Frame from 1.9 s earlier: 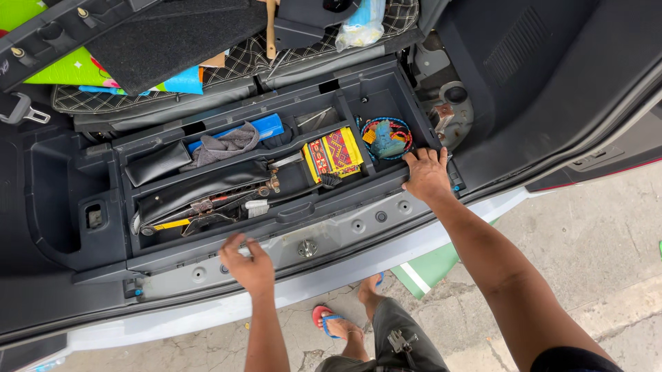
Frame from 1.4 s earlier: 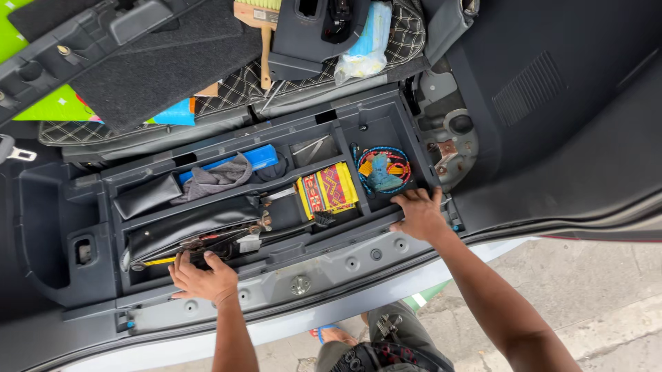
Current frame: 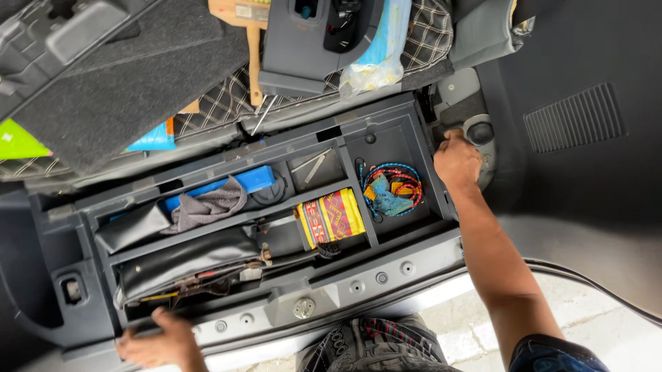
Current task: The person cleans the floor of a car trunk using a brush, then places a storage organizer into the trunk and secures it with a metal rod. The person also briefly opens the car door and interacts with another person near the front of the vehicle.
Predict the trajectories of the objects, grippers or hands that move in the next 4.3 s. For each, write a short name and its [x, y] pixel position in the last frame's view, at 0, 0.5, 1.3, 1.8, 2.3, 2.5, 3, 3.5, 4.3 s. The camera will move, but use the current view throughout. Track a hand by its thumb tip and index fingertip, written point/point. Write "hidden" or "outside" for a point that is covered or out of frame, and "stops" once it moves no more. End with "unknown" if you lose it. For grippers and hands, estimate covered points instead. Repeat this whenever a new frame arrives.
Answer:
dark plastic storage organizer tray: [271, 222] [270, 224] [270, 225] [269, 229] [271, 228] [271, 229] [272, 224] [271, 221] [256, 232]
right hand: [445, 140]/[446, 136] [449, 162]/[446, 154] [410, 149]/[438, 152] [411, 151]/[439, 155] [408, 149]/[434, 154] [407, 147]/[434, 148] [388, 145]/[387, 139] [377, 140]/[374, 134] [373, 137]/[376, 134]

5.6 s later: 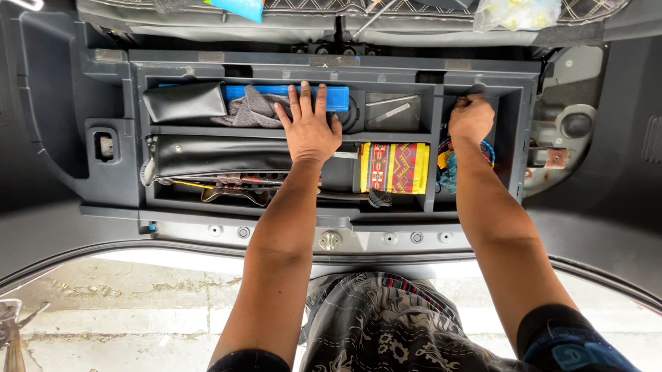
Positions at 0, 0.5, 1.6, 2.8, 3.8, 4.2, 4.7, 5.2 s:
long blue plastic case: [269, 93] [269, 93] [269, 93] [269, 93] [269, 93] [269, 93] [269, 93] [313, 88]
small black leather pouch: [185, 102] [185, 102] [185, 102] [185, 102] [232, 84] [247, 86] stops
left hand: [333, 118]/[320, 84] [329, 121]/[316, 85] [327, 120]/[313, 85] [334, 109]/[317, 73] [213, 86]/[200, 79] [229, 109]/[218, 82] [159, 94]/[156, 87] [197, 81]/[200, 74]
right hand: [463, 95]/[464, 99] [461, 91]/[463, 98] [460, 97]/[460, 95] [461, 81]/[462, 95] [423, 169]/[431, 179] [416, 162]/[425, 182] [422, 168]/[430, 185] [420, 172]/[426, 186]

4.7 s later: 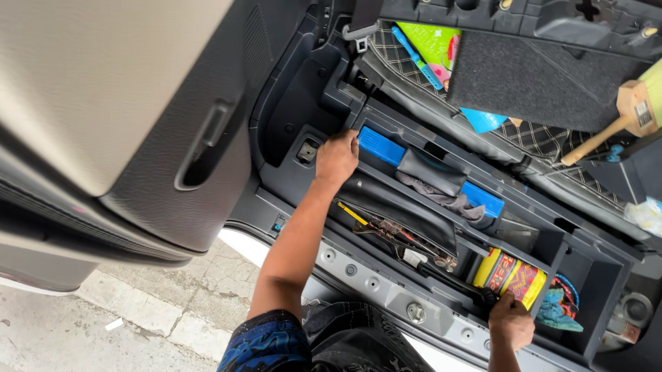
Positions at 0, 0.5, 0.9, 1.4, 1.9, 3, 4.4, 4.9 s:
long blue plastic case: [403, 157] [457, 190] [482, 195] [489, 207] stops
small black leather pouch: [431, 173] [431, 173] [496, 182] [547, 218] stops
left hand: [358, 142]/[357, 135] [377, 142]/[378, 137] [426, 172]/[438, 152] [384, 150]/[383, 150] [378, 150]/[377, 151] [382, 144]/[379, 139] [376, 149]/[377, 150] [366, 152]/[370, 150]
right hand: [511, 290]/[506, 306] [508, 293]/[502, 305] [507, 293]/[500, 305] [505, 296]/[494, 310] [504, 297]/[494, 310] [501, 294]/[492, 309] stops

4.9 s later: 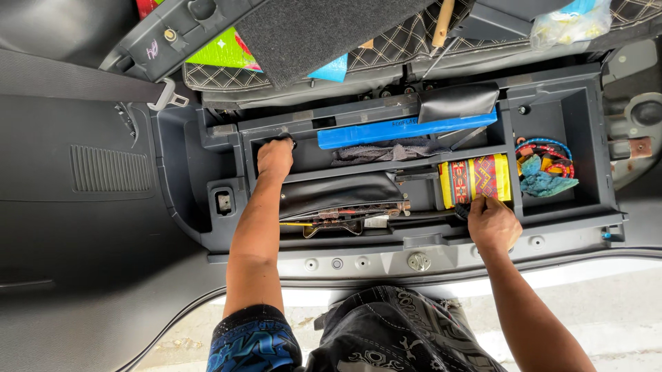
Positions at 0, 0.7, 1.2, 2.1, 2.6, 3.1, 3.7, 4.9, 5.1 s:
left hand: [285, 153]/[289, 148] [292, 146]/[289, 149] [294, 146]/[285, 153] [294, 142]/[294, 142] [295, 138]/[295, 140] [285, 135]/[289, 136] [287, 133]/[285, 132] [291, 133]/[287, 136] [292, 138]/[289, 138]
right hand: [479, 195]/[482, 212] [482, 197]/[483, 211] [481, 199]/[481, 212] [478, 196]/[480, 207] [478, 194]/[479, 205] [482, 185]/[487, 197] [482, 183]/[487, 194] [480, 188]/[483, 201] [479, 189]/[482, 202]

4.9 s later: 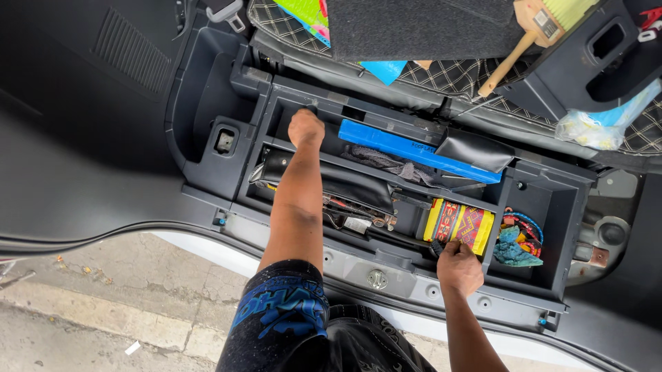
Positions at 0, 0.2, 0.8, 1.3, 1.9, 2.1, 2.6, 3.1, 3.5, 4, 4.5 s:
left hand: [315, 116]/[309, 116] [313, 120]/[310, 119] [316, 119]/[312, 121] [318, 117]/[312, 120] [315, 122]/[310, 121] [314, 121]/[309, 121] [311, 121]/[308, 124] [311, 123]/[306, 125] [310, 123]/[311, 124] [305, 125]/[305, 125] [314, 125]/[307, 124]

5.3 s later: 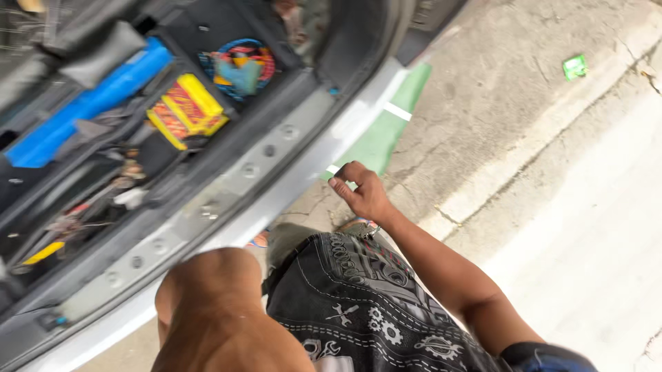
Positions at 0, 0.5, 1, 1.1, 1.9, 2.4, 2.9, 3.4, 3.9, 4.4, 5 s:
right hand: [332, 181]/[337, 183] [487, 151]/[481, 158] [538, 48]/[533, 60] [542, 14]/[538, 26] outside outside outside outside outside outside outside

